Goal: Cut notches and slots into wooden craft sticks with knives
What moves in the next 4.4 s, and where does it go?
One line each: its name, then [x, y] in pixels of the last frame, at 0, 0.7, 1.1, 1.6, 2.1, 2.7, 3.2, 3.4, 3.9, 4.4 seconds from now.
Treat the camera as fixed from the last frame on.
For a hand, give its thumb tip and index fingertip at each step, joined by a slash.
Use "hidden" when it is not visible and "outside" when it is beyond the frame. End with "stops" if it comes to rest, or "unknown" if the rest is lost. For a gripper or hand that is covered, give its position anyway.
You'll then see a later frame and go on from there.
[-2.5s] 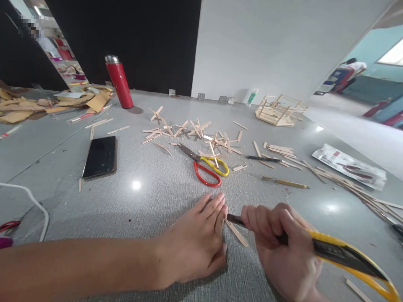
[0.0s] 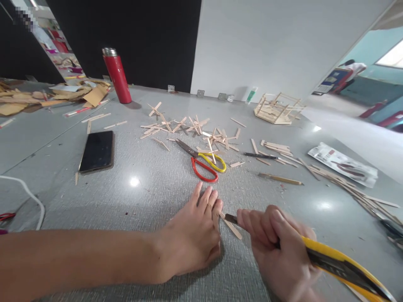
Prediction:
yellow and black utility knife: [305, 249] [305, 238] [301, 237] [301, 238] [300, 234] [300, 235] [300, 236] [300, 237] [298, 254] [300, 258]
right hand: [267, 205]/[281, 247] [270, 198]/[278, 235] [265, 197]/[272, 232] [265, 199]/[275, 235] [266, 196]/[274, 230] [266, 195]/[275, 230] [266, 195]/[274, 231] [266, 197]/[273, 234] [258, 207]/[274, 249] [261, 212]/[279, 254]

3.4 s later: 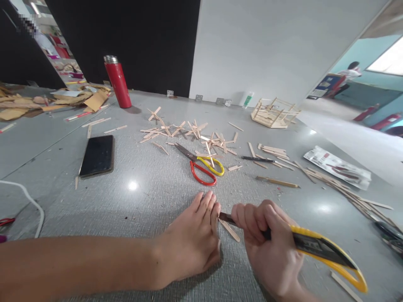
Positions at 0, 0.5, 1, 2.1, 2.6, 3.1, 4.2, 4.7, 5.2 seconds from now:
yellow and black utility knife: [294, 238] [292, 255] [295, 259] hidden hidden [310, 268] [297, 231] [297, 224] [297, 227]
slotted wooden craft stick: [228, 227] [228, 227] [228, 229] [281, 231] [296, 241] [230, 228] [224, 218] [230, 220] [230, 221]
left hand: [223, 242]/[220, 207] [221, 240]/[220, 206] [220, 239]/[221, 208] [266, 191]/[245, 222] [293, 215]/[253, 235] [224, 210]/[213, 215] [217, 210]/[214, 209] [229, 256]/[232, 224] [226, 253]/[233, 227]
right hand: [262, 200]/[269, 237] [255, 210]/[270, 250] [257, 214]/[275, 255] unknown

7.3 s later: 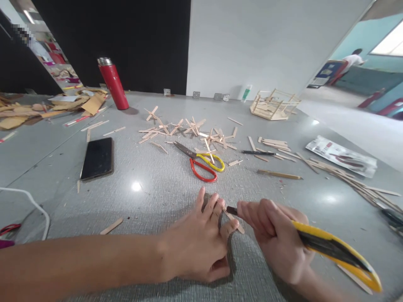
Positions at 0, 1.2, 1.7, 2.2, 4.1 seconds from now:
yellow and black utility knife: [301, 237] [300, 232] [295, 244] [299, 245] [375, 259]
slotted wooden craft stick: [232, 220] [233, 220] [232, 218] [233, 220] [290, 220]
left hand: [230, 264]/[235, 218] [232, 267]/[235, 219] [229, 263]/[234, 218] [228, 262]/[235, 218] [279, 225]/[256, 227]
right hand: [255, 199]/[279, 234] [268, 195]/[275, 235] [259, 200]/[272, 241] [254, 200]/[273, 239] [315, 226]/[306, 217]

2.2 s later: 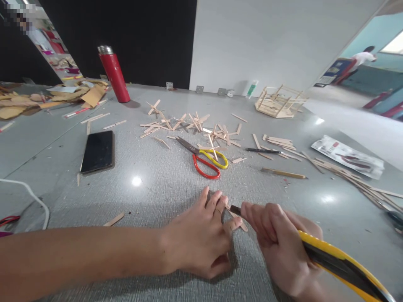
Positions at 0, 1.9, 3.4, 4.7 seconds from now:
yellow and black utility knife: [309, 247] [396, 267] hidden [296, 258]
slotted wooden craft stick: [236, 218] [305, 222] [233, 228] [236, 222]
left hand: [230, 260]/[238, 216] [299, 229]/[272, 230] [218, 215]/[209, 227] [219, 210]/[214, 226]
right hand: [261, 199]/[280, 239] [329, 228]/[318, 219] [240, 257]/[234, 269] [260, 235]/[254, 241]

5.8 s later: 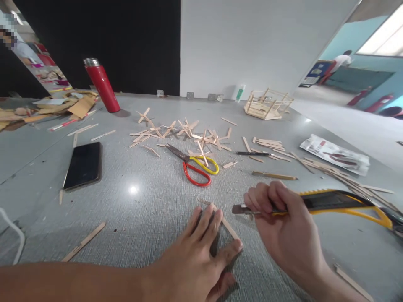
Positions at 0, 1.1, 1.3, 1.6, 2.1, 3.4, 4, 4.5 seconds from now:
yellow and black utility knife: [312, 204] [298, 215] [298, 216] [300, 225] [297, 217] [267, 191] [269, 202] [270, 206]
slotted wooden craft stick: [227, 226] [227, 227] [227, 227] [227, 227] [227, 228] [234, 221] [235, 218] [253, 223]
left hand: [231, 279]/[241, 244] [231, 278]/[239, 242] [231, 276]/[239, 241] [232, 277]/[239, 241] [232, 272]/[240, 242] [207, 217]/[223, 200] [257, 232]/[233, 227] [279, 254]/[251, 219]
right hand: [269, 181]/[282, 211] [250, 192]/[263, 222] [250, 193]/[264, 225] [250, 197]/[263, 230] [248, 190]/[263, 223] [263, 185]/[260, 192] [274, 190]/[259, 197] [279, 199]/[256, 214]

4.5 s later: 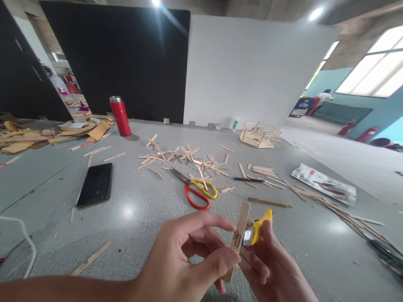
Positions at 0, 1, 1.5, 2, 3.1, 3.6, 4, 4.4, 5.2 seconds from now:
yellow and black utility knife: [257, 229] [327, 247] [302, 238] [281, 230] [269, 267] [266, 275] [270, 263] [270, 259] [272, 283]
slotted wooden craft stick: [237, 239] [225, 222] [224, 224] [216, 256] [215, 263] stops
left hand: [253, 260]/[238, 237] [227, 222]/[233, 227] [219, 217]/[217, 239] [208, 243]/[205, 248] [209, 246]/[201, 251] [208, 245]/[201, 249] [212, 246]/[203, 252] [212, 237]/[203, 240] [212, 234]/[202, 231]
right hand: [263, 222]/[246, 237] [301, 238]/[300, 228] unknown

